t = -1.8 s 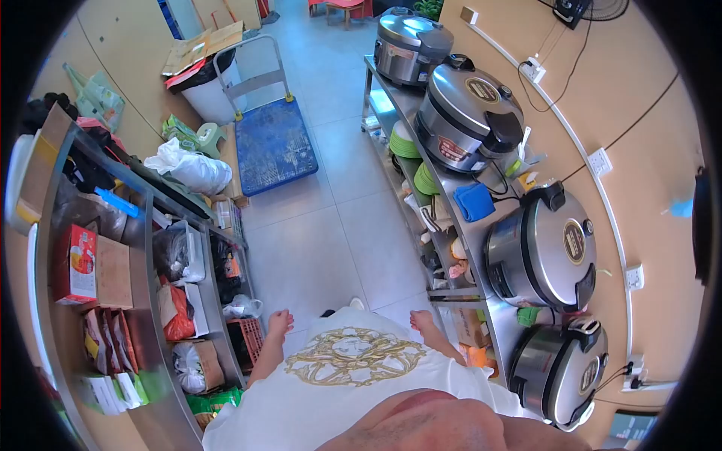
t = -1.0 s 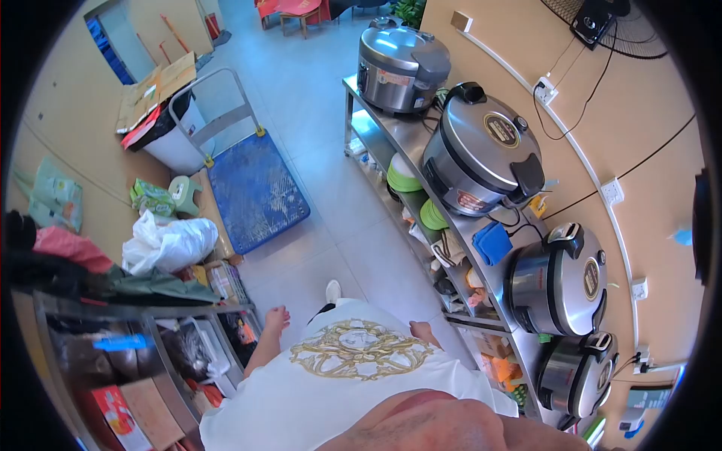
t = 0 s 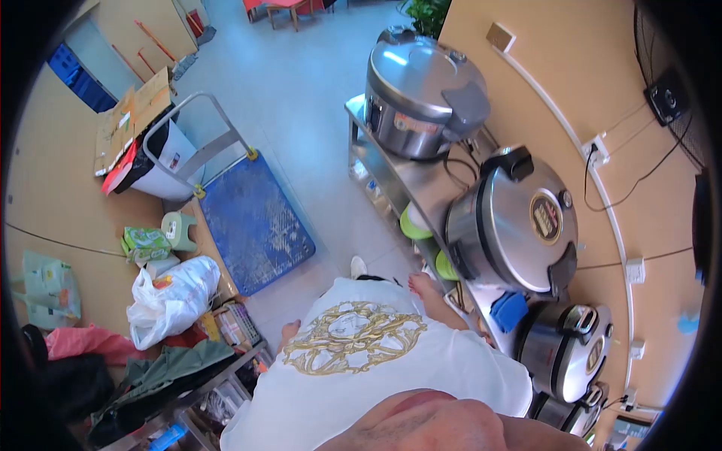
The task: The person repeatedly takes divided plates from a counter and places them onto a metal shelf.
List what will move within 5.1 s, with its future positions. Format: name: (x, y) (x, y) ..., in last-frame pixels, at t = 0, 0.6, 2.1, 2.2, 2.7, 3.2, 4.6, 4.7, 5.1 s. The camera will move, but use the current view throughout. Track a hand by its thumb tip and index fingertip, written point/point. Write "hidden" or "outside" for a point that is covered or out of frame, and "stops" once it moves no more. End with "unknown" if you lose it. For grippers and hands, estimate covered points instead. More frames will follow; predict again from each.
left hand: (302, 322)/(301, 324) (307, 279)/(301, 284) (295, 153)/(289, 161) (294, 157)/(288, 163) (297, 159)/(295, 161) (327, 181)/(329, 178) (446, 291)/(446, 286) (447, 299)/(447, 294) (454, 343)/(453, 338)
right hand: (409, 276)/(408, 281) (417, 213)/(433, 198) (414, 196)/(435, 202) (413, 196)/(434, 202) (394, 199)/(413, 203) (371, 292)/(364, 298) outside outside outside

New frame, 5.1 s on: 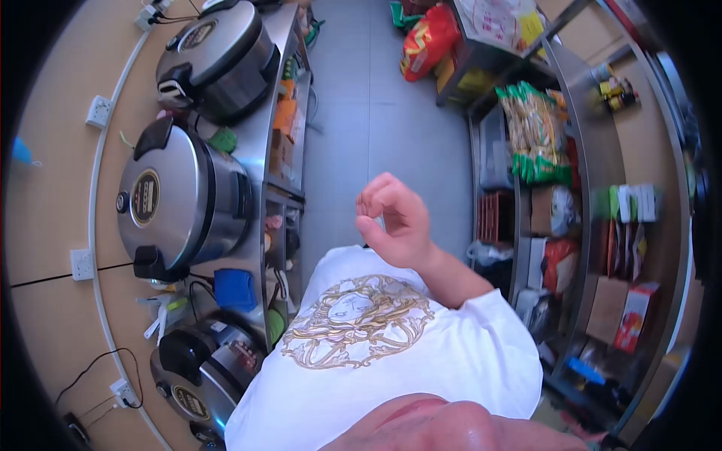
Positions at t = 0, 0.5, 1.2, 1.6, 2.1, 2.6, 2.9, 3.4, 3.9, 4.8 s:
left hand: (304, 295)/(301, 296) (319, 249)/(317, 252) (302, 140)/(300, 144) (295, 130)/(293, 134) (326, 81)/(324, 86) (331, 49)/(330, 54) (316, 14)/(318, 17) outside outside outside
right hand: (360, 220)/(372, 217) (399, 162)/(405, 161) outside outside outside outside outside outside outside outside

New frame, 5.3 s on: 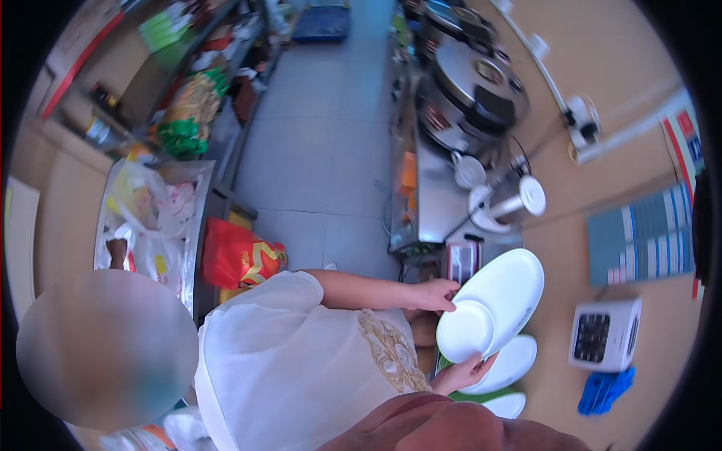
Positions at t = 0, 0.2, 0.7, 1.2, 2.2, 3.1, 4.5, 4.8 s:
white oval divided plate with green underside: (492, 306) (454, 251) (342, 155) (300, 95) (254, 65) (164, 88) (131, 109) (131, 110)
left hand: (455, 310)/(463, 300) (411, 265)/(420, 253) (312, 192)/(314, 171) (293, 122)/(286, 118) (250, 84)/(243, 84) (166, 95)/(159, 101) (151, 94)/(128, 112) (150, 93)/(128, 111)
right hand: (480, 354)/(496, 349) (454, 304)/(471, 294) (366, 187)/(378, 172) (334, 100)/(334, 88) (279, 58)/(280, 53) (185, 71)/(182, 68) (145, 87)/(148, 88) (145, 88)/(151, 90)

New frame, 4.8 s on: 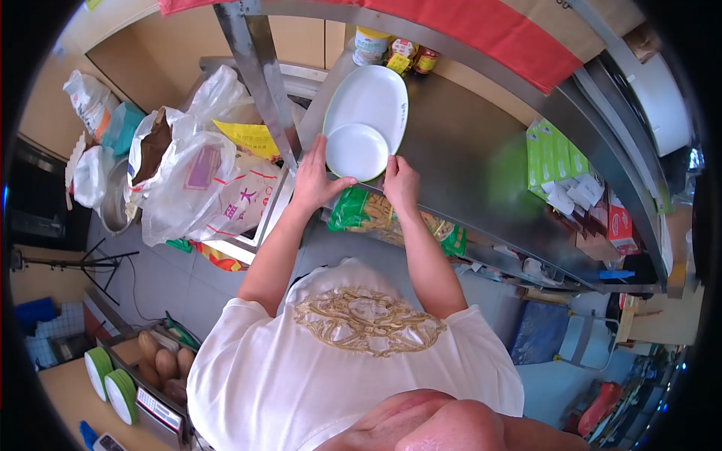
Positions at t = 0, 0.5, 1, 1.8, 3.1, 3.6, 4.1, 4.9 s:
left hand: (354, 183)/(321, 137) (350, 187)/(312, 142) (255, 338)/(250, 337) (268, 391)/(276, 391) (190, 369)/(196, 368) (151, 371)/(154, 369) (103, 367)/(105, 367) (94, 367)/(101, 380)
right hand: (391, 157)/(390, 167) (391, 164)/(389, 166) (330, 266)/(329, 262) unknown

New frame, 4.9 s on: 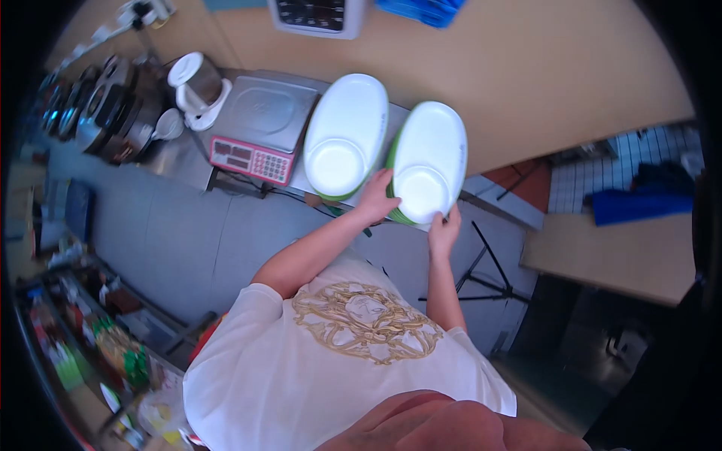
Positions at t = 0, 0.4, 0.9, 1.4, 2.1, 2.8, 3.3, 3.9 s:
white oval divided plate with green underside: (430, 161) (430, 162) (258, 183) (158, 274) (125, 300) (104, 290) (83, 296) (79, 323)
left hand: (398, 201)/(391, 170) (391, 196)/(389, 174) (246, 244)/(250, 221) (172, 307)/(172, 291) (140, 312)/(143, 305) (117, 299)/(120, 295) (94, 306)/(97, 301) (88, 328)/(90, 325)
right hand: (440, 214)/(452, 198) (452, 217)/(461, 199) (312, 227)/(316, 203) (195, 248)/(212, 264) (135, 255)/(135, 253) (112, 245)/(119, 243) (88, 256)/(97, 259) (79, 300)/(82, 301)

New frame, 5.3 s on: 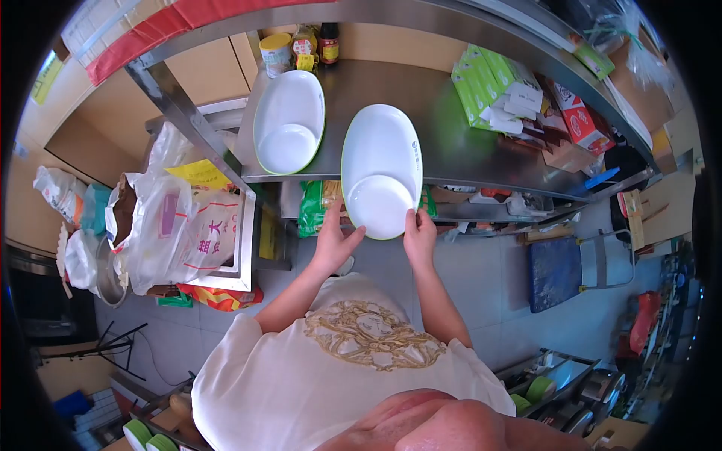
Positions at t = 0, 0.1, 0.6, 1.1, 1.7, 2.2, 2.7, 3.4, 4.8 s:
white oval divided plate with green underside: (381, 171) (378, 159) (370, 123) (372, 120) (373, 120) (375, 119) (375, 119) hidden hidden
left hand: (365, 230)/(343, 200) (363, 217)/(340, 185) (360, 178)/(341, 147) (361, 173)/(345, 143) (358, 169)/(347, 142) (354, 181)/(348, 150) (420, 291)/(430, 278) (425, 348)/(429, 345) (321, 419)/(322, 414)
right hand: (411, 211)/(407, 215) (405, 197)/(403, 203) (399, 150)/(403, 156) (401, 144)/(406, 149) (403, 142)/(407, 146) (399, 249)/(400, 253) (379, 396)/(371, 394) (323, 389)/(324, 383) (226, 351)/(230, 350)

